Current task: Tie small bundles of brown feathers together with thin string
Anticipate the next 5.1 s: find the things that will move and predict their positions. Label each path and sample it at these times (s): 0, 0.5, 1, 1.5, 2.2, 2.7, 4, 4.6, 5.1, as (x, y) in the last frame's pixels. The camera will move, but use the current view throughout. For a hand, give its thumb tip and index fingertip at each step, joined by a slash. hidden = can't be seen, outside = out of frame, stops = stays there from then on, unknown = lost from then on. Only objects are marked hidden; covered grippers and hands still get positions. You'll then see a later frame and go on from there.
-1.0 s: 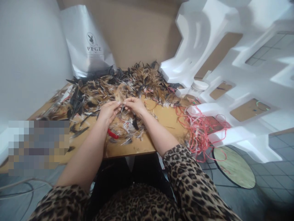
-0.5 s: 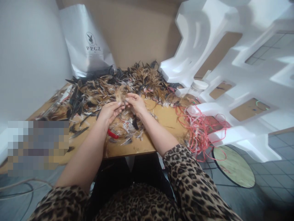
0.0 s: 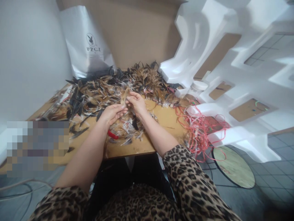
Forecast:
small bundle of brown feathers: (124, 98) (115, 97) (113, 96) (119, 98) (124, 99) (120, 96) (117, 97) (117, 97) (122, 99)
left hand: (125, 108)/(125, 107) (118, 102)/(118, 103) (117, 102)/(117, 102) (122, 105)/(122, 104) (123, 107)/(124, 106) (122, 104)/(122, 104) (120, 103)/(120, 103) (121, 104)/(121, 104) (124, 106)/(124, 105)
right hand: (127, 97)/(130, 94) (132, 99)/(133, 98) (129, 101)/(129, 102) (133, 94)/(134, 96) (130, 96)/(130, 96) (124, 99)/(125, 104) (134, 107)/(132, 107) (132, 98)/(133, 98) (126, 100)/(127, 101)

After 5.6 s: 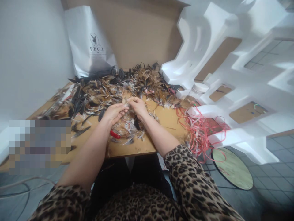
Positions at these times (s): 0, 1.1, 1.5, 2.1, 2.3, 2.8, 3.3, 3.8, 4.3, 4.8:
small bundle of brown feathers: (126, 99) (125, 98) (126, 99) (120, 98) (120, 97) (123, 99) (125, 99) (121, 97) (120, 97) (126, 100)
single brown feather: hidden hidden hidden hidden (131, 109) (128, 101) hidden hidden hidden hidden
single brown feather: hidden hidden hidden hidden hidden hidden hidden (132, 106) (131, 101) (133, 97)
right hand: (128, 102)/(128, 101) (126, 102)/(127, 102) (125, 102)/(128, 105) (133, 110)/(134, 110) (133, 110)/(133, 111) (128, 102)/(131, 104) (129, 102)/(130, 103) (133, 109)/(134, 109) (130, 101)/(132, 101) (133, 96)/(134, 96)

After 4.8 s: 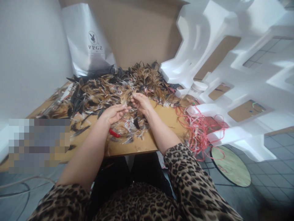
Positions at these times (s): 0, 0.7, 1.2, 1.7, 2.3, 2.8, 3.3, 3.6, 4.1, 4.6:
small bundle of brown feathers: (125, 99) (122, 97) (120, 94) (121, 96) (124, 98) (120, 95) (120, 95) (120, 94) (116, 95) (121, 96)
single brown feather: hidden hidden hidden hidden hidden (134, 105) (133, 97) (129, 98) hidden hidden
left hand: (126, 107)/(127, 106) (123, 106)/(124, 104) (123, 103)/(122, 102) (124, 104)/(124, 103) (126, 106)/(125, 106) (123, 103)/(122, 103) (123, 104)/(123, 103) (122, 103)/(123, 102) (120, 101)/(120, 100) (123, 105)/(124, 104)
right hand: (132, 95)/(133, 95) (133, 96)/(134, 97) (131, 96)/(130, 98) (126, 100)/(129, 102) (127, 100)/(128, 102) (135, 105)/(134, 105) (137, 96)/(137, 97) (130, 99)/(131, 100) (125, 103)/(126, 102) (126, 105)/(129, 110)

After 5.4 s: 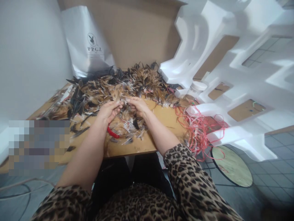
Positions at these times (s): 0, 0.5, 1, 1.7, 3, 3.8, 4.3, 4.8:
single tan feather: hidden hidden hidden hidden hidden (136, 105) (126, 98) hidden
right hand: (126, 101)/(128, 102) (124, 101)/(126, 103) (125, 100)/(127, 103) (123, 100)/(126, 103) (128, 101)/(128, 102) (137, 107)/(137, 108) (127, 100)/(128, 102) (123, 105)/(124, 105)

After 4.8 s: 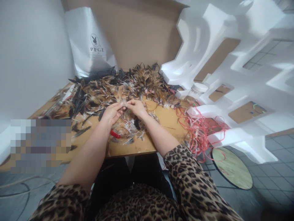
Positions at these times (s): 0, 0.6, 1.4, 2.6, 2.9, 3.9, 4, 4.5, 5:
single brown feather: hidden hidden (127, 109) (130, 102) (130, 99) hidden hidden hidden hidden
right hand: (125, 105)/(125, 106) (126, 102)/(128, 105) (130, 111)/(127, 109) (129, 104)/(130, 102) (130, 101)/(132, 101) (127, 102)/(128, 102) (127, 101)/(128, 102) (127, 101)/(128, 102) (128, 99)/(130, 102)

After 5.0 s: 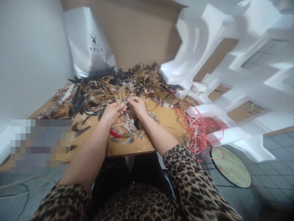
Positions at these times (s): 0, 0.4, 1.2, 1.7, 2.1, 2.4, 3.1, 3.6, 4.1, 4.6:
single brown feather: hidden hidden hidden hidden hidden hidden (131, 108) (131, 105) (130, 100) hidden
right hand: (128, 99)/(130, 102) (127, 100)/(129, 102) (126, 102)/(127, 103) (126, 101)/(128, 103) (126, 101)/(128, 104) (126, 101)/(129, 104) (133, 111)/(134, 111) (135, 109)/(135, 109) (132, 104)/(133, 104) (129, 99)/(130, 103)

